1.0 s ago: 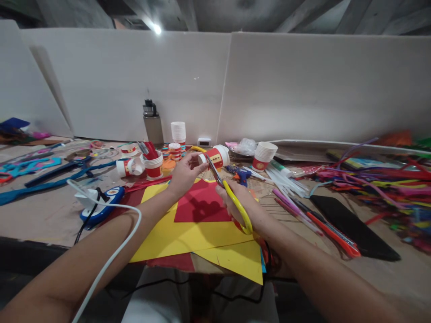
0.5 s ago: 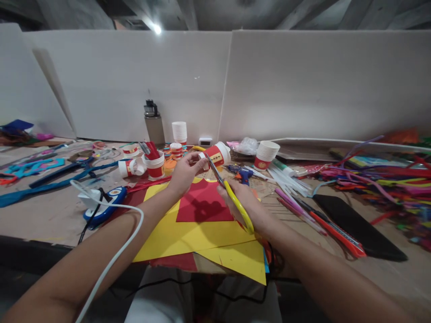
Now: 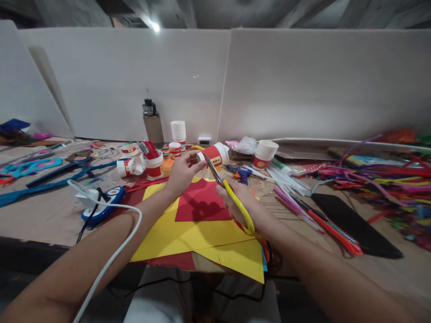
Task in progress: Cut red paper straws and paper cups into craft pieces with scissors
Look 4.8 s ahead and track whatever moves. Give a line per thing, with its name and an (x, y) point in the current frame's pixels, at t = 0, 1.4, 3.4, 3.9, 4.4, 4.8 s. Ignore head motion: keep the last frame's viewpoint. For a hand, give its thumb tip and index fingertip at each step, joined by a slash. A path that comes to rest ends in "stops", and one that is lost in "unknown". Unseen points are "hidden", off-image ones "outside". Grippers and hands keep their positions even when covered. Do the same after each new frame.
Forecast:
yellow-handled scissors: (226, 186) (228, 187) hidden (228, 186) (237, 176) (230, 179)
red and white paper cup: (215, 155) (216, 162) (217, 170) (212, 172) (210, 173) (214, 174)
white paper cup base: hidden hidden (201, 167) (200, 167) (191, 168) (193, 174)
left hand: (207, 162)/(205, 153) (207, 171)/(206, 157) (205, 175)/(207, 160) (205, 175)/(206, 160) (190, 156)/(198, 161) (200, 168)/(199, 170)

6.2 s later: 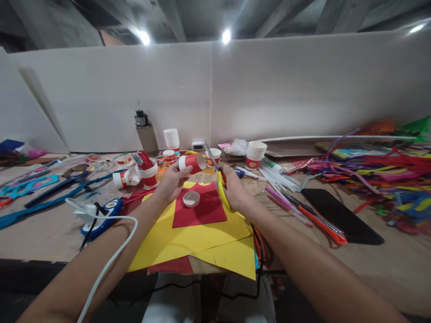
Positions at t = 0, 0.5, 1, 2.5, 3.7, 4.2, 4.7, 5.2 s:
yellow-handled scissors: (220, 178) (213, 182) (215, 180) (231, 173) (233, 167) (235, 168) (239, 164) (228, 174)
red and white paper cup: (192, 163) (187, 165) (193, 168) (213, 169) (203, 164) (217, 170) (209, 166) (193, 154)
left hand: (194, 168)/(193, 160) (193, 167)/(190, 159) (200, 173)/(198, 164) (205, 178)/(198, 177) (198, 167)/(196, 168) (209, 172)/(210, 174) (205, 172)/(202, 176) (189, 159)/(188, 159)
right hand: (216, 182)/(214, 169) (209, 189)/(213, 172) (214, 185)/(215, 170) (228, 175)/(228, 162) (224, 171)/(227, 158) (224, 175)/(226, 161) (225, 172)/(228, 159) (220, 178)/(219, 174)

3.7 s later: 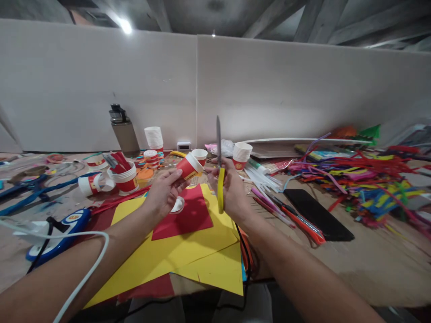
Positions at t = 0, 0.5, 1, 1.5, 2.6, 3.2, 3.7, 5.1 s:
yellow-handled scissors: (221, 171) (223, 172) (227, 168) (215, 178) (210, 189) stops
red and white paper cup: (189, 167) (204, 174) (195, 169) (177, 155) (184, 149) stops
left hand: (184, 171)/(181, 171) (196, 177)/(196, 178) (190, 176)/(188, 181) (174, 161)/(172, 162) (184, 158)/(183, 163) stops
right hand: (211, 176)/(214, 161) (211, 179)/(213, 164) (212, 177)/(216, 163) (207, 182)/(206, 178) (199, 189)/(207, 196) (199, 190)/(206, 198) stops

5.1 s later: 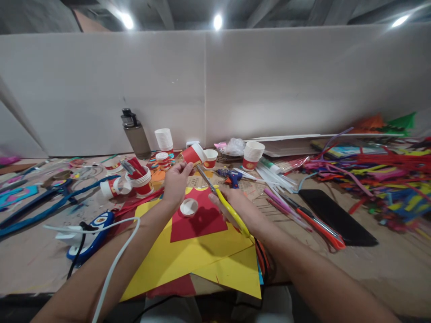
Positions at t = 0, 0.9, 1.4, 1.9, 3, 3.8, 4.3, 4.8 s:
red and white paper cup: (194, 154) (194, 154) (193, 154) (193, 154) (185, 152) (196, 157) (198, 160) (200, 160)

